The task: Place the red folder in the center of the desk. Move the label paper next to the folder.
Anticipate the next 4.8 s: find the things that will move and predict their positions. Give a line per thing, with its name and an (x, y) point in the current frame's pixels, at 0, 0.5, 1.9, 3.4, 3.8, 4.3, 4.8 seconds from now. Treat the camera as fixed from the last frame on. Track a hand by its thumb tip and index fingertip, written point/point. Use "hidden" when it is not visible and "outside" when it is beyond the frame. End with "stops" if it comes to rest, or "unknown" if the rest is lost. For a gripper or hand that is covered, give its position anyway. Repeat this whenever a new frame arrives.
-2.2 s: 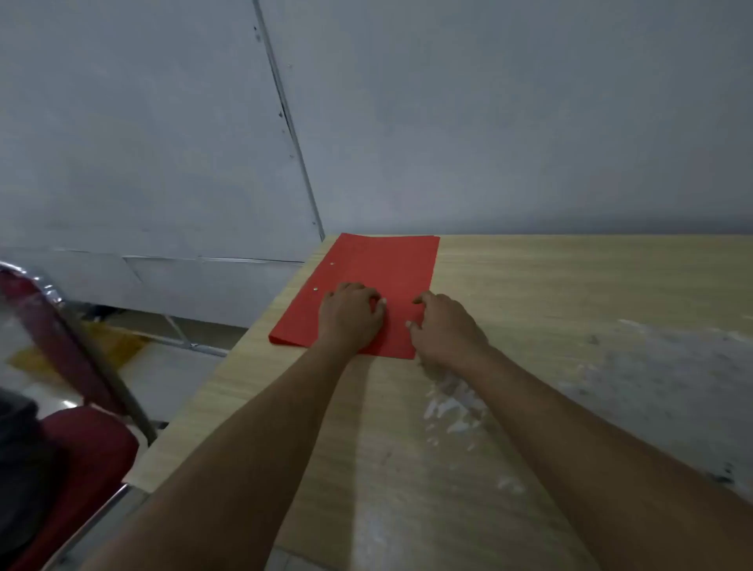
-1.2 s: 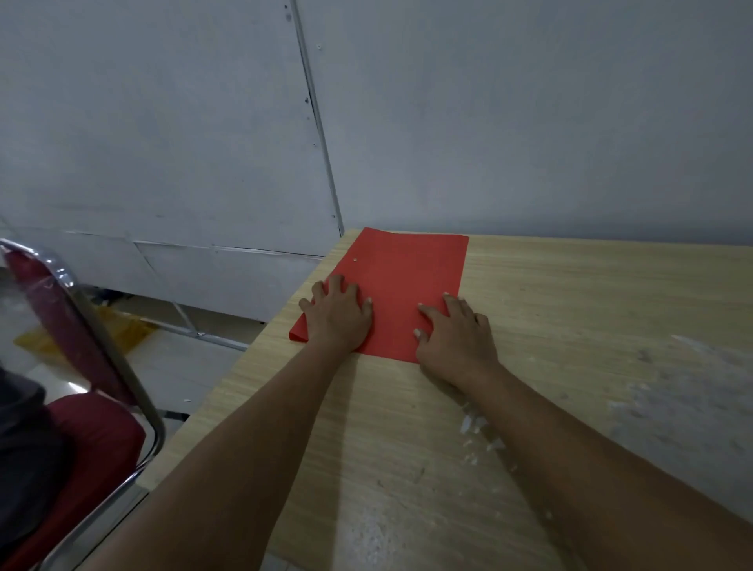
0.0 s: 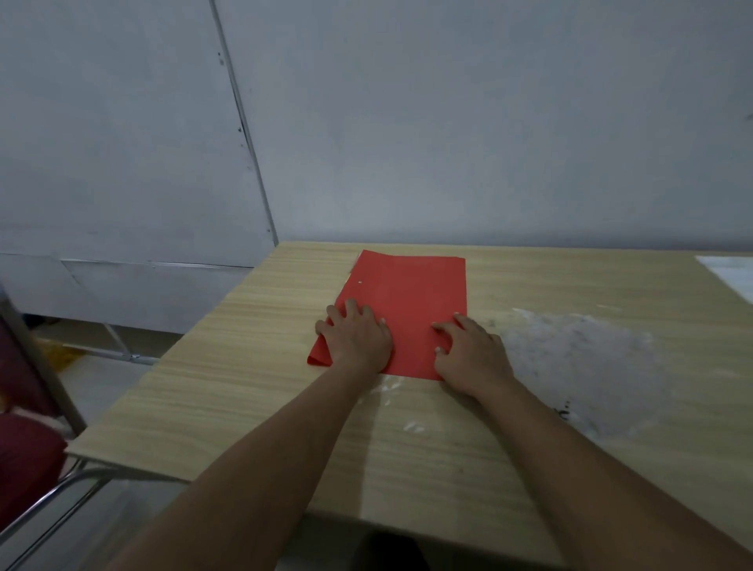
red folder: (400, 306) (438, 319) (447, 324) (427, 326) stops
yellow-backed sheet of white labels: (739, 274) (739, 274) (739, 274) (739, 274) (739, 274) (739, 274) outside
left hand: (381, 320)/(362, 320) (425, 339)/(402, 337) (439, 347)/(416, 341) (719, 354)/(701, 340) outside outside outside/(744, 284)
right hand: (436, 349)/(436, 322) (494, 368)/(487, 343) (514, 373)/(506, 352) (737, 361)/(738, 338) outside outside outside

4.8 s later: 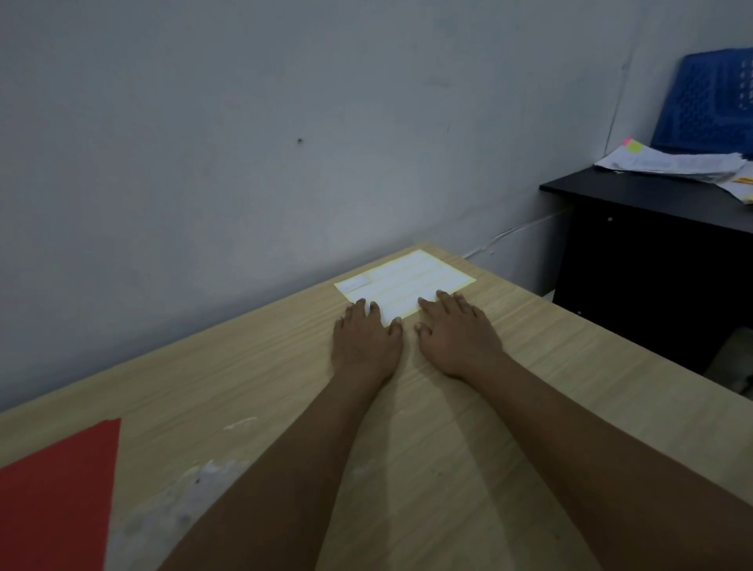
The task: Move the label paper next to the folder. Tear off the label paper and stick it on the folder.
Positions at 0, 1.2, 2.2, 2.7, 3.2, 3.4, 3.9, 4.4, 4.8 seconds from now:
yellow-backed sheet of white labels: (405, 284) (341, 369) (243, 480) (243, 478) (246, 474) stops
small white label sticker: (354, 284) (354, 284) (354, 284) (354, 284) (354, 284) (354, 284) (354, 284) (230, 409) (237, 408)
left hand: (395, 318)/(371, 302) (300, 431)/(283, 398) outside/(153, 526) outside/(142, 551) (161, 551)/(130, 526) (156, 548)/(129, 511) (161, 507)/(124, 440) (162, 510)/(133, 449) (160, 511)/(132, 450)
right hand: (419, 323)/(424, 295) (356, 440)/(360, 412) outside/(269, 532) (234, 553)/(261, 501) (232, 549)/(260, 506) (215, 537)/(232, 496) (173, 457)/(190, 425) (175, 438)/(196, 433) (195, 430)/(195, 440)

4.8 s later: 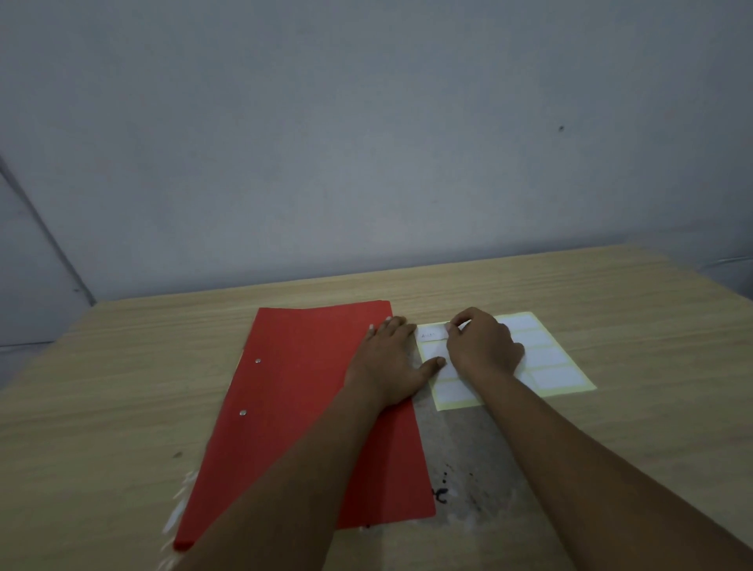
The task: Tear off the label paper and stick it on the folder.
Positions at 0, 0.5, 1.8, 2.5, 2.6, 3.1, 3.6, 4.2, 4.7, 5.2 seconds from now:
small white label sticker: (434, 333) (436, 325) (366, 308) (363, 312) stops
left hand: (441, 359)/(412, 322) (442, 359)/(412, 321) (353, 306)/(348, 295) (352, 314)/(349, 304) (352, 315)/(349, 305) (347, 313)/(346, 305) (349, 315)/(346, 306) (347, 315)/(347, 310) stops
right hand: (456, 322)/(455, 329) (460, 315)/(460, 322) (384, 301)/(383, 302) (382, 306)/(382, 306) (381, 307)/(382, 307) (383, 306)/(381, 305) (386, 308)/(376, 307) (383, 309)/(375, 308) (380, 312)/(375, 308) (376, 311)/(381, 317)

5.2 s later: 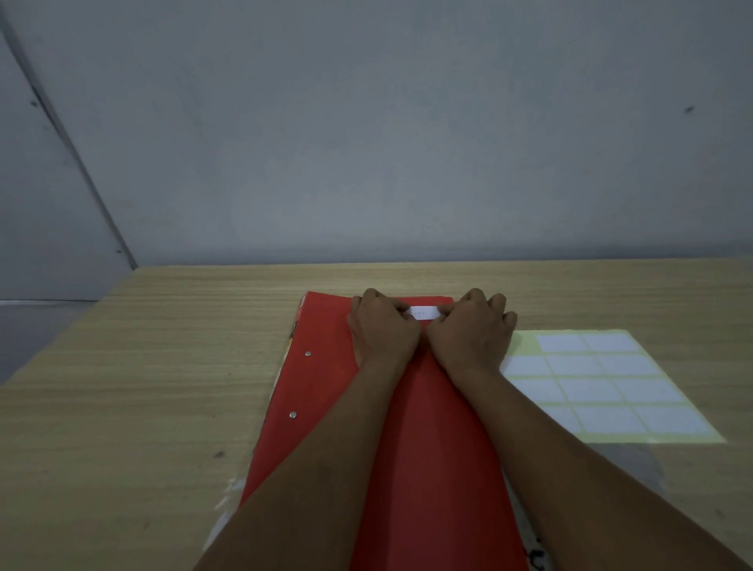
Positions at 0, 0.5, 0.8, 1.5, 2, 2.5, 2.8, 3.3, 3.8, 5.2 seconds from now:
left hand: (403, 312)/(407, 307) (410, 310)/(410, 308) (410, 309)/(408, 310) (395, 319)/(411, 314) (395, 316)/(401, 316) (395, 317)/(402, 319) (404, 315)/(408, 328) (414, 313)/(416, 316) (398, 309)/(396, 323) (385, 313)/(385, 326)

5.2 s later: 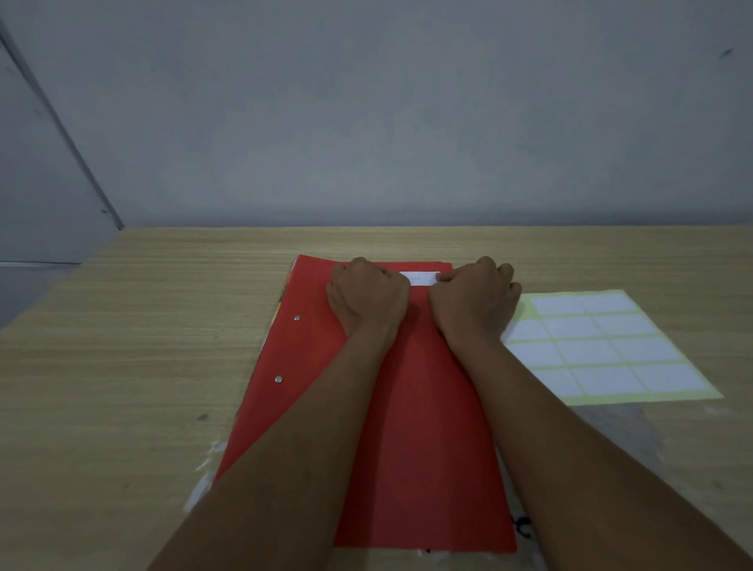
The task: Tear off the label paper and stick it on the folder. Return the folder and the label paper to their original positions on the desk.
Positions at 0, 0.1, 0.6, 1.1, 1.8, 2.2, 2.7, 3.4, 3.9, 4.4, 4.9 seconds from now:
left hand: (379, 277)/(379, 290) (382, 279)/(382, 293) (386, 279)/(381, 291) (385, 277)/(380, 285) (385, 281)/(386, 293) (386, 276)/(392, 288) (399, 272)/(393, 283) (397, 272)/(396, 281) (399, 274)/(401, 282) (377, 300)/(383, 296) (337, 341)/(327, 328)
right hand: (449, 274)/(451, 281) (451, 276)/(453, 281) (451, 277)/(453, 283) (454, 278)/(451, 282) (473, 275)/(459, 270) (476, 279)/(451, 267) (462, 296)/(439, 269) (467, 297)/(439, 271) (456, 295)/(450, 275) (434, 325)/(444, 296) (413, 374)/(436, 337)

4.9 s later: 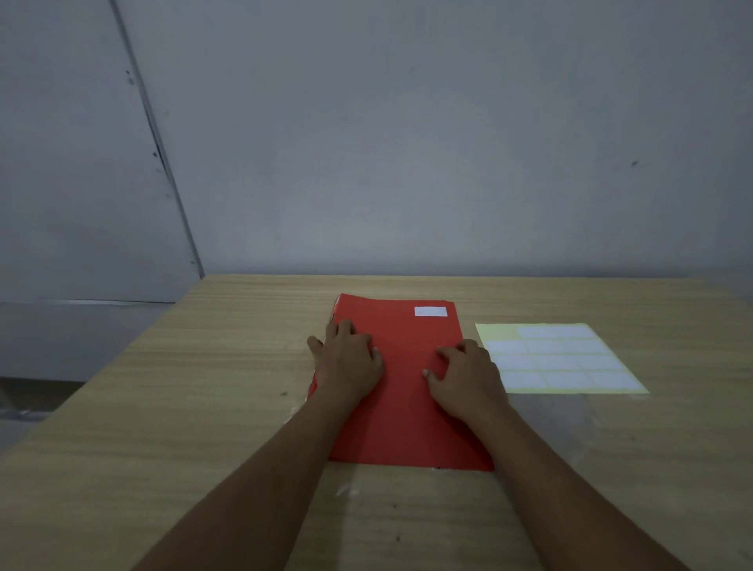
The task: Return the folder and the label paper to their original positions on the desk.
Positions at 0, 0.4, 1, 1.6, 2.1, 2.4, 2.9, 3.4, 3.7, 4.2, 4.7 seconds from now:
red folder: (398, 369) (398, 368) (389, 370) (317, 354) (255, 332) (246, 327) (239, 325) stops
small white label sticker: (431, 311) (429, 314) (424, 315) (349, 303) (291, 285) (281, 280) stops
left hand: (374, 348)/(365, 342) (364, 357)/(352, 352) (356, 357)/(343, 354) (284, 345)/(274, 345) (229, 325)/(224, 320) (220, 317)/(216, 311) (215, 314)/(213, 308) (214, 314)/(213, 307) (214, 314)/(212, 309) (214, 313)/(211, 309) (291, 319)/(288, 318)
right hand: (426, 370)/(442, 349) (419, 375)/(452, 369) (411, 377)/(431, 356) (332, 361)/(342, 341) (264, 339)/(282, 321) (252, 329)/(271, 312) (245, 327)/(266, 310) (245, 328)/(266, 313) (244, 327)/(265, 312) (246, 322)/(266, 310) (314, 331)/(306, 318)

